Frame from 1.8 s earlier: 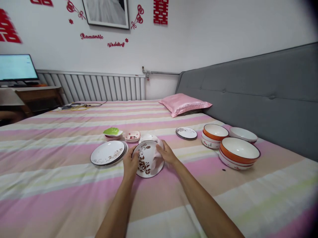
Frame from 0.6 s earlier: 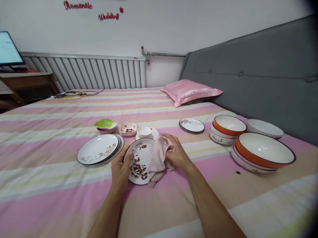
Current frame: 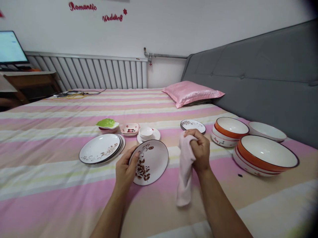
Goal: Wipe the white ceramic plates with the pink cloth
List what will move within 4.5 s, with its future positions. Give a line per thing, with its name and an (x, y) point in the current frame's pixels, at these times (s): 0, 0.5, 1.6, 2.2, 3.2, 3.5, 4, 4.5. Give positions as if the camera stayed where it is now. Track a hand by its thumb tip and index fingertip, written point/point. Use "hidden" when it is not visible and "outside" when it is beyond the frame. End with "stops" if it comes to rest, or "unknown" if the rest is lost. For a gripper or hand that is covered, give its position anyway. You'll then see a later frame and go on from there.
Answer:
white plate with brown flower pattern: (149, 162) (152, 168) (153, 164) (152, 162) (151, 182) (152, 159) (149, 152) (143, 149)
pink cloth: (186, 167) (161, 147) (173, 164) (173, 165) (173, 179) (171, 171) (166, 168) (159, 169)
left hand: (139, 153)/(139, 145) (147, 159)/(152, 150) (147, 156)/(145, 148) (141, 153)/(142, 148) (139, 154)/(149, 154) (146, 158)/(149, 154) (151, 159)/(143, 150) (147, 157)/(139, 148)
right hand: (189, 138)/(187, 140) (161, 147)/(167, 132) (167, 155)/(162, 151) (164, 150)/(164, 151) (156, 159)/(154, 156) (164, 144)/(166, 143) (164, 143)/(166, 145) (155, 150)/(155, 143)

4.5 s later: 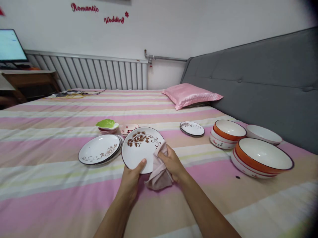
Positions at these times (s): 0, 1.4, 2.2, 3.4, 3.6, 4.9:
white plate with brown flower pattern: (143, 150) (159, 219) (150, 153) (155, 177) (157, 196) (150, 156)
pink cloth: (160, 170) (179, 199) (164, 169) (175, 177) (178, 187) (165, 172)
left hand: (147, 158)/(139, 149) (152, 211)/(160, 198) (148, 157)/(147, 155) (149, 177)/(149, 170) (150, 189)/(152, 182) (146, 159)/(146, 156)
right hand: (156, 151)/(155, 144) (154, 188)/(155, 189) (164, 144)/(164, 144) (163, 157)/(163, 157) (159, 169)/(160, 169) (164, 145)/(163, 145)

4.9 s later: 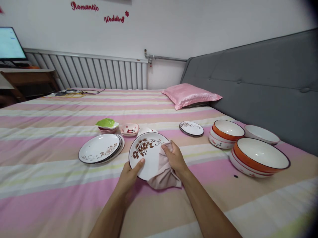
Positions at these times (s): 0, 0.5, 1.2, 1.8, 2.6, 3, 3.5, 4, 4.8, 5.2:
white plate with brown flower pattern: (150, 155) (150, 162) (153, 184) (154, 202) (149, 174) (145, 183) stops
pink cloth: (164, 171) (169, 176) (175, 181) (176, 190) (171, 163) (158, 171) (155, 172) (153, 163) (148, 147) (152, 173)
left hand: (145, 158)/(145, 156) (145, 164)/(146, 159) (148, 179)/(149, 169) (150, 188)/(148, 180) (137, 163)/(135, 166) (144, 170)/(150, 149) (149, 169)/(153, 155) (136, 156)/(133, 163) (121, 158)/(118, 165) (135, 177)/(137, 175)
right hand: (163, 144)/(163, 144) (162, 150)/(161, 147) (159, 164)/(159, 161) (153, 176)/(157, 174) (172, 139)/(170, 143) (155, 172)/(149, 155) (159, 178)/(148, 165) (171, 156)/(169, 156) (181, 142)/(181, 143) (181, 152)/(175, 152)

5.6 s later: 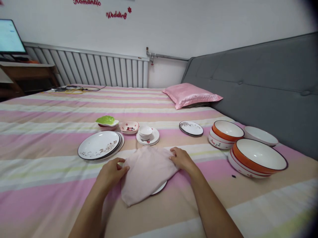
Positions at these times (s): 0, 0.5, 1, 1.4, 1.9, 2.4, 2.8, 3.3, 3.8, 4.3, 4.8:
pink cloth: (149, 171) (147, 172) (150, 166) (152, 163) (147, 162) (145, 161) (145, 161) (145, 156) (144, 162) (136, 170) (152, 173)
left hand: (129, 166)/(125, 162) (128, 168)/(126, 166) (130, 168)/(123, 175) (132, 165)/(124, 169) (126, 169)/(133, 154) (134, 165)/(138, 158) (134, 164)/(135, 165) (131, 164)/(133, 163) (116, 165)/(121, 160) (114, 167)/(122, 159) (144, 168)/(147, 149)
right hand: (171, 157)/(170, 151) (162, 160)/(160, 151) (142, 202)/(131, 192) (138, 193)/(132, 192) (150, 153)/(149, 155) (147, 158)/(145, 151) (149, 157)/(145, 157) (142, 167)/(137, 170) (128, 192)/(121, 199) (139, 191)/(130, 194) (173, 175)/(165, 177)

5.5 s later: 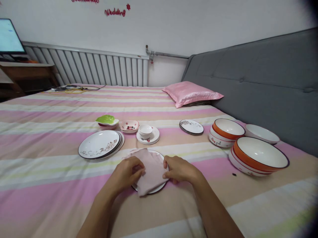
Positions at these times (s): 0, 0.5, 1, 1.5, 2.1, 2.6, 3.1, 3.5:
pink cloth: (152, 171) (152, 170) (152, 170) (155, 163) (157, 160) (156, 159) (156, 159) (153, 155)
left hand: (143, 170)/(144, 170) (140, 166)/(143, 166) (139, 170)/(145, 169) (147, 183)/(152, 170) (149, 176)/(156, 167) (150, 176)/(155, 167) (150, 176)/(156, 169) (151, 170)/(155, 160)
right hand: (167, 177)/(165, 170) (168, 168)/(167, 165) (165, 174)/(165, 159) (166, 148)/(164, 150) (172, 158)/(178, 165) (165, 170)/(171, 170) (168, 177)/(173, 177) (163, 155)/(166, 156)

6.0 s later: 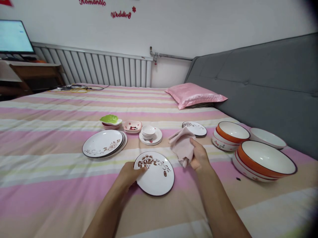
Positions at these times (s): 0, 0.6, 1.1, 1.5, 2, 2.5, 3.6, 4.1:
white plate with brown flower pattern: (154, 173) (155, 174) (152, 169) (153, 172) (157, 180) (163, 178) (150, 164) (150, 164)
pink cloth: (182, 145) (179, 153) (176, 143) (153, 143) (151, 162) (163, 157) (169, 167) (168, 167)
left hand: (148, 167)/(145, 169) (148, 160)/(148, 161) (145, 154)/(147, 153) (148, 156)/(151, 154) (151, 171)/(151, 176) (162, 166)/(166, 168) (140, 150)/(144, 152) (141, 150)/(145, 151)
right hand: (188, 135)/(182, 139) (187, 142)/(183, 142) (180, 137)/(176, 147) (164, 152)/(151, 144) (155, 168)/(149, 154) (161, 161)/(157, 157) (163, 145)/(166, 140) (165, 146)/(160, 133)

